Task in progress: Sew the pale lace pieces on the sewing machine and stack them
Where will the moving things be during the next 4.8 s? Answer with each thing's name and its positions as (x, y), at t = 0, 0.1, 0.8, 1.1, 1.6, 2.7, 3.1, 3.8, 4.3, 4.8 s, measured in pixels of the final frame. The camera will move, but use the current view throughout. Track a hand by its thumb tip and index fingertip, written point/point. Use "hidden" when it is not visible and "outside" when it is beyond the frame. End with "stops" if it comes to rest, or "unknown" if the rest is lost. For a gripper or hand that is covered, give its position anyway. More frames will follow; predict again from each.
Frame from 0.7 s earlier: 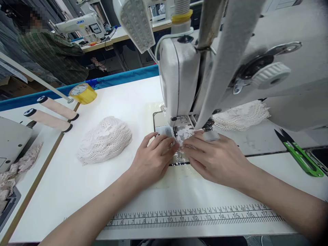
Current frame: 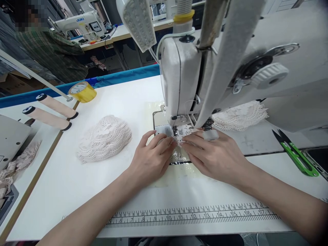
pale lace piece: (183, 134) (183, 134) (182, 131) (181, 132) (182, 133) (161, 198) (93, 129) (105, 135) stops
left hand: (169, 150)/(178, 144) (169, 150)/(178, 143) (168, 144)/(174, 137) (168, 143)/(175, 133) (171, 147)/(176, 133) (134, 205)/(140, 196) (68, 117)/(80, 120) (76, 131)/(72, 121) (156, 152)/(157, 142) (166, 153)/(168, 153)
right hand: (189, 146)/(183, 146) (190, 145)/(183, 146) (189, 145)/(179, 141) (187, 143)/(178, 138) (195, 138)/(185, 137) (158, 193)/(139, 201) (92, 131)/(82, 114) (168, 153)/(155, 150) (229, 119)/(225, 121) (227, 123)/(222, 129)

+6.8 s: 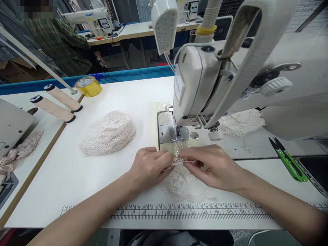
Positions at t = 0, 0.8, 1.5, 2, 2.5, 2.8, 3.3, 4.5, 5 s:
pale lace piece: (186, 180) (186, 190) (191, 167) (189, 158) (187, 157) (188, 155) (183, 146) (184, 145) (183, 142)
left hand: (172, 158)/(164, 169) (179, 168)/(184, 172) (181, 160)/(186, 148) (182, 156)/(183, 143) (182, 155)/(183, 142) (182, 153)/(183, 139) (185, 172)/(179, 161) (181, 156)/(182, 154) (178, 156)/(184, 149)
right hand: (186, 161)/(178, 159) (190, 169)/(191, 175) (192, 142)/(188, 142) (194, 141)/(187, 136) (195, 141)/(186, 135) (196, 139)/(185, 131) (192, 162)/(192, 158) (196, 151)/(188, 155) (198, 148)/(187, 152)

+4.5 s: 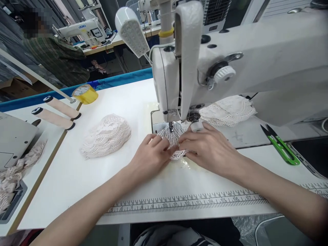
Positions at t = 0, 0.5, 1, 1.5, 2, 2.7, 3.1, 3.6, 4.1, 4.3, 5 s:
pale lace piece: (175, 139) (175, 137) (174, 132) (173, 126) (171, 129) (166, 124) (166, 122) (165, 122) (165, 120) (165, 120) (173, 146)
left hand: (173, 150)/(175, 149) (170, 151)/(176, 143) (168, 142)/(175, 134) (169, 135)/(171, 142) (172, 153)/(175, 141) (170, 149)/(174, 140) (170, 148)/(174, 138) (171, 145)/(173, 136) (171, 144)/(172, 134) (169, 141)/(170, 131) (168, 142)/(174, 134)
right hand: (187, 145)/(180, 149) (188, 141)/(179, 146) (183, 136)/(176, 134) (177, 134)/(175, 135) (179, 139)/(177, 143) (178, 138)/(175, 135) (178, 137)/(174, 135) (178, 136)/(175, 130) (177, 135)/(174, 127) (178, 135)/(175, 126) (185, 137)/(176, 136)

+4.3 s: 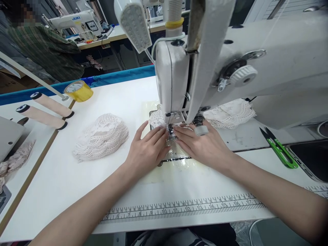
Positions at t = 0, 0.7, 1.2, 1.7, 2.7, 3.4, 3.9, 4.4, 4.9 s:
pale lace piece: (165, 121) (173, 149) (177, 150) (176, 147) (174, 142) (173, 138) (170, 132) (167, 129) (166, 128)
left hand: (169, 143)/(171, 133) (169, 144)/(174, 137) (174, 152)/(175, 139) (174, 152)/(175, 138) (168, 153)/(174, 144) (166, 148)/(174, 141) (170, 152)/(174, 144) (171, 152)/(173, 142) (171, 152)/(172, 142)
right hand: (179, 138)/(175, 128) (186, 140)/(176, 139) (187, 137)/(179, 133) (185, 139)/(179, 137) (184, 145)/(178, 150) (185, 142)/(175, 146) (185, 143)/(175, 145) (192, 140)/(176, 140) (192, 140)/(177, 141)

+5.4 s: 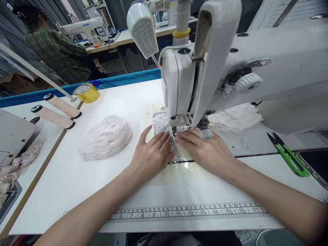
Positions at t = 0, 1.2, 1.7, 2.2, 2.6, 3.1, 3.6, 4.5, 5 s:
pale lace piece: (168, 126) (159, 141) (176, 171) (183, 178) (183, 180) (186, 180) (202, 202) (192, 168) (189, 159)
left hand: (175, 150)/(175, 138) (183, 168)/(176, 156) (167, 145)/(158, 141) (168, 152)/(171, 156) (167, 152)/(170, 156) (170, 154)/(174, 158) (189, 184)/(187, 185) (177, 156)/(181, 148) (178, 155)/(182, 143)
right hand: (191, 141)/(178, 139) (189, 145)/(174, 141) (193, 147)/(191, 160) (182, 151)/(177, 145) (181, 155)/(179, 153) (187, 157)/(179, 159) (193, 185)/(196, 191) (184, 143)/(181, 138) (185, 140)/(185, 137)

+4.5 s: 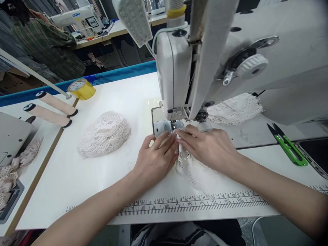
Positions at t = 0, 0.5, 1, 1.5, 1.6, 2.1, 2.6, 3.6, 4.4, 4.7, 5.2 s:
pale lace piece: (191, 161) (188, 153) (189, 149) (187, 145) (187, 143) (182, 131) (182, 131) (181, 129) (181, 127) (182, 126) (185, 139)
left hand: (176, 150)/(179, 142) (177, 150)/(181, 138) (178, 151)/(180, 138) (176, 147)/(178, 134) (173, 147)/(177, 135) (173, 131)/(174, 134) (174, 149)/(178, 143) (171, 143)/(175, 139) (171, 139)/(175, 131) (171, 139)/(174, 129) (175, 147)/(175, 139)
right hand: (183, 138)/(180, 132) (184, 134)/(183, 131) (186, 133)/(182, 127) (189, 133)/(183, 130) (182, 144)/(181, 134) (182, 136)/(181, 133) (181, 142)/(179, 141) (181, 141)/(179, 138) (182, 137)/(177, 129) (182, 137)/(177, 128) (199, 127)/(184, 128)

